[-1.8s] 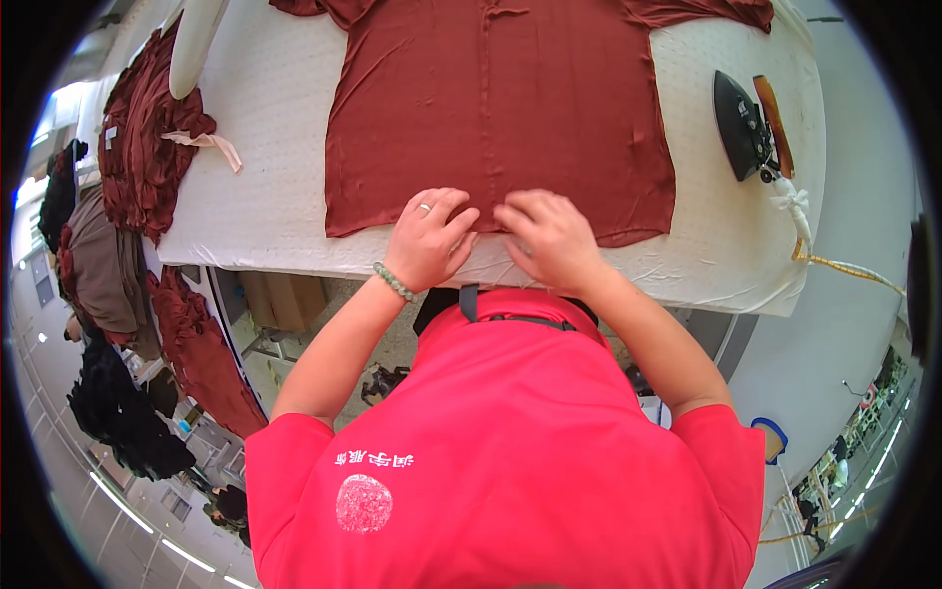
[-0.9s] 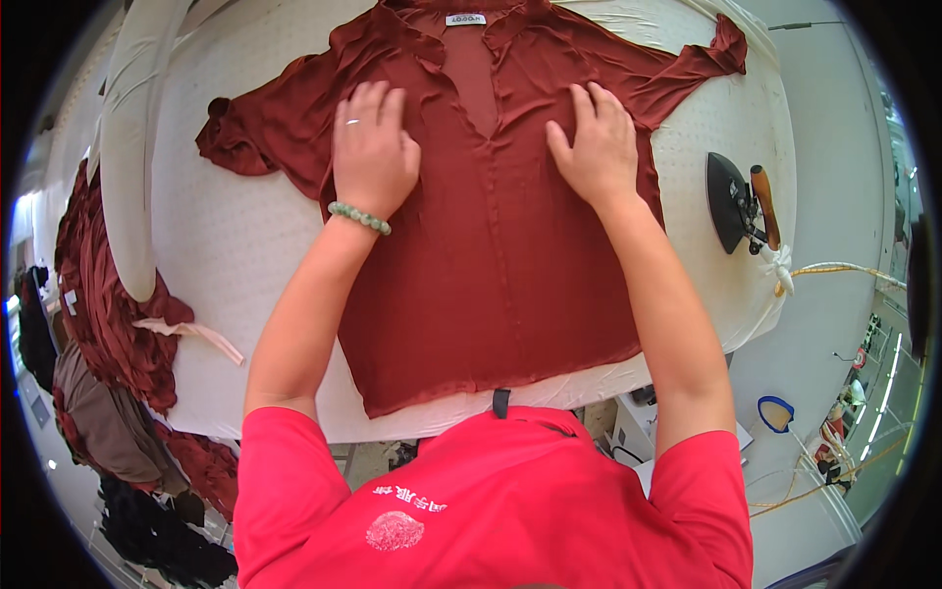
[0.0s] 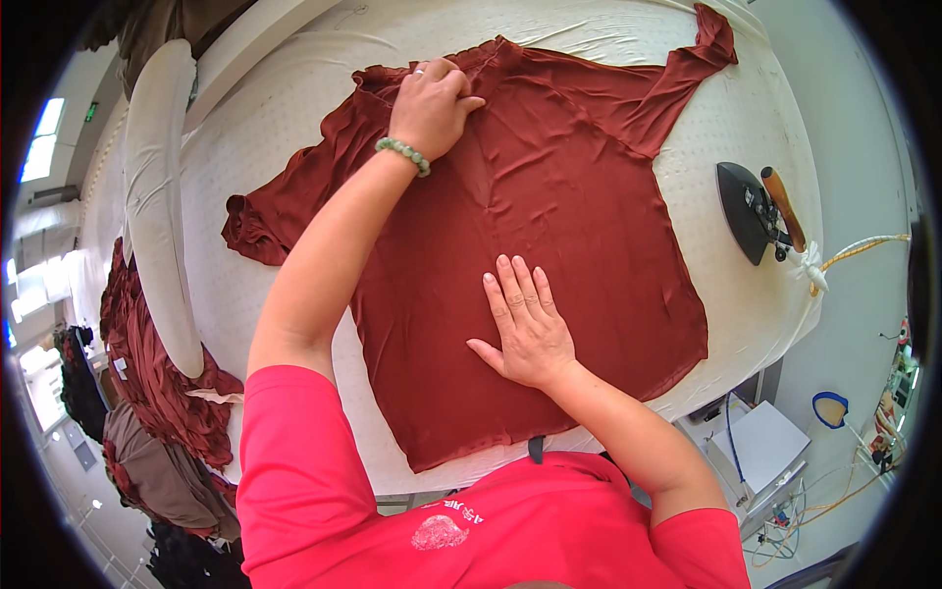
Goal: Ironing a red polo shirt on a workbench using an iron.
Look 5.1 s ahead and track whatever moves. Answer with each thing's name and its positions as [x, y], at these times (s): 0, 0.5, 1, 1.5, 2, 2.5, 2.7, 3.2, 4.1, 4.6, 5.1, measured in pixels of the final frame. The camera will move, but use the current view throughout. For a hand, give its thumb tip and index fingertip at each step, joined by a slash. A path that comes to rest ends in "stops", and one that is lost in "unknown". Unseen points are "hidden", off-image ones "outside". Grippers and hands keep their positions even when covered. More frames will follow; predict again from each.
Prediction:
dark red shirt: [497, 250] [495, 250] [494, 250] [497, 248] [503, 268] [530, 259] [533, 290] [542, 307] [540, 298] [521, 287] [499, 316]
left hand: [476, 96]/[462, 88] [433, 114]/[429, 99] [430, 114]/[468, 109] [436, 111]/[463, 102] [543, 316]/[530, 263] [592, 379]/[587, 339] [588, 371]/[582, 334] [585, 371]/[578, 335] [591, 371]/[583, 334] [592, 374]/[583, 339] [412, 436]/[394, 437]

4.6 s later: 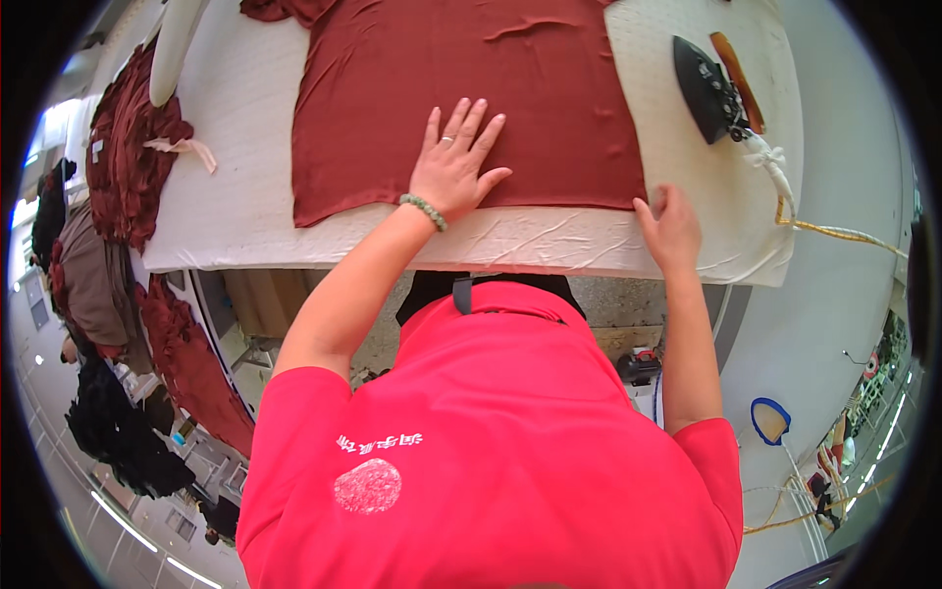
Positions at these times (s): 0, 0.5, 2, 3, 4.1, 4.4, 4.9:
dark red shirt: [453, 59] [426, 75] [442, 49] [446, 46] [460, 49] [461, 53] [467, 57]
black iron with wooden handle: [715, 90] [715, 90] [715, 90] [703, 82] [449, 13] outside outside
left hand: [504, 170]/[500, 118] [312, 204]/[297, 209] [405, 94]/[395, 60] [442, 72]/[433, 34] outside stops
right hand: [640, 196]/[656, 190] [423, 138]/[443, 104] [486, 111]/[507, 76] [716, 92]/[745, 75] [444, 3]/[475, 9] outside outside

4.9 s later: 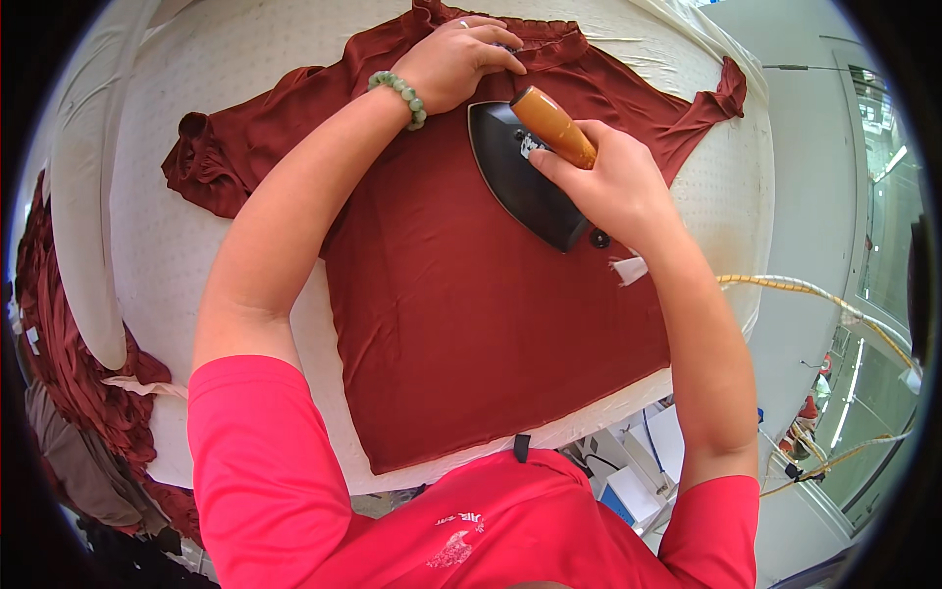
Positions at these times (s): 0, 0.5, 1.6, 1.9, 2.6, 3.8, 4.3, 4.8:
dark red shirt: [497, 221] [496, 220] [497, 253] [497, 253] [497, 253] [487, 258] [487, 254] [480, 252]
black iron with wooden handle: [536, 165] [536, 136] [547, 378] [578, 427] [634, 420] [610, 434] [679, 396] [581, 458]
left hand: [497, 66]/[516, 66] [494, 52]/[511, 55] [418, 379]/[414, 345] [457, 388]/[446, 357] [524, 443]/[510, 423] [530, 394]/[533, 401] [527, 399]/[527, 405] [361, 446]/[343, 448]
right hand: [542, 152]/[567, 149] [550, 124]/[574, 125] [551, 370]/[566, 342] [588, 437]/[600, 409] [631, 419]/[649, 389] [601, 406]/[609, 386] [682, 379]/[694, 365] [573, 449]/[598, 407]

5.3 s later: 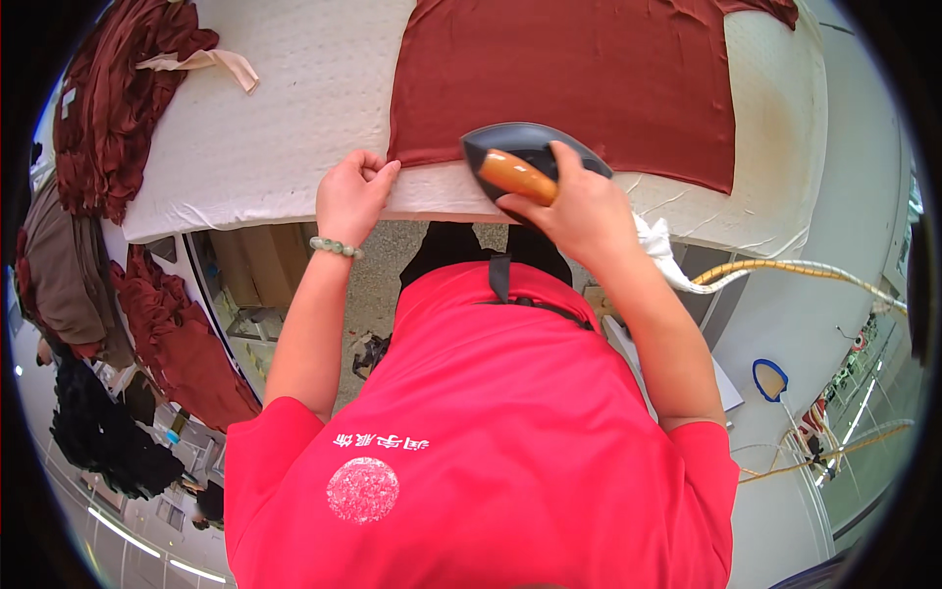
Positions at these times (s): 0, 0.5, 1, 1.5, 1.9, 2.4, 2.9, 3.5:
black iron with wooden handle: [527, 174] [491, 175] [612, 180] [550, 168] [504, 164] [576, 180] [623, 204] [620, 176]
left hand: [396, 166]/[382, 175] [393, 168]/[381, 174] [412, 164]/[421, 179] [419, 156]/[419, 173] [427, 159]/[423, 174] [425, 161]/[422, 177] [418, 159]/[415, 173] [477, 152]/[473, 166]
right hand: [513, 201]/[563, 149] [495, 205]/[515, 175] [618, 198]/[647, 166] [563, 182]/[581, 145] [524, 189]/[530, 156] [595, 204]/[602, 172] [642, 228]/[651, 190] [631, 185]/[654, 157]

